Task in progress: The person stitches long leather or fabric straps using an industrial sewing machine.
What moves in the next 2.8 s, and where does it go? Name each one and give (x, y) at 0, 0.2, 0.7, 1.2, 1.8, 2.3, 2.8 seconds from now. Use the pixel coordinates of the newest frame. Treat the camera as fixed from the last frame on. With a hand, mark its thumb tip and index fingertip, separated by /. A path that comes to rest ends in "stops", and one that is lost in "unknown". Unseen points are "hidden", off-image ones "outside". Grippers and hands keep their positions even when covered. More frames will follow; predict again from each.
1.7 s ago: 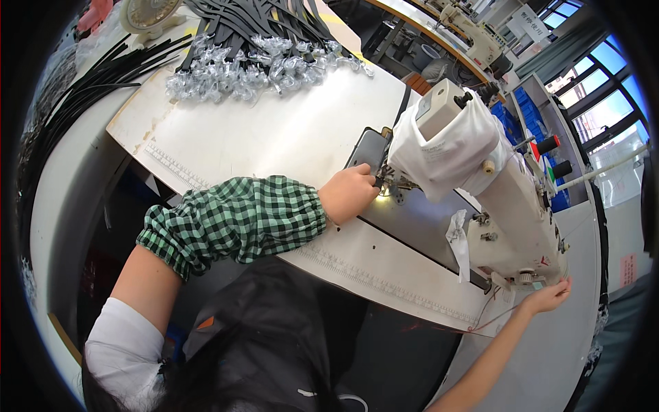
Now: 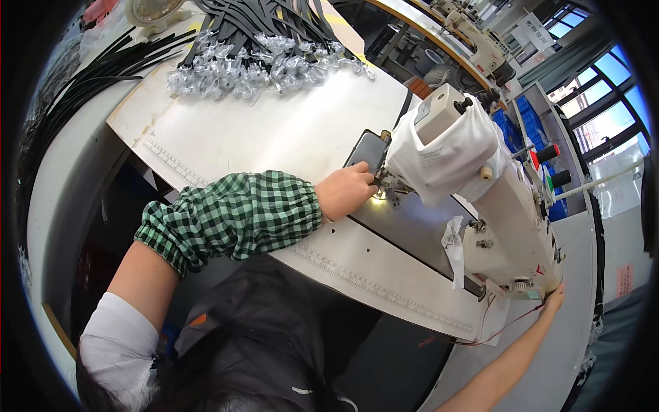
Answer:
right hand: (564, 281)/(557, 283) (552, 295)/(546, 293) (563, 282)/(554, 286) (559, 286)/(550, 286) (564, 288)/(560, 289) (554, 291)/(549, 291) (550, 298)/(546, 295)

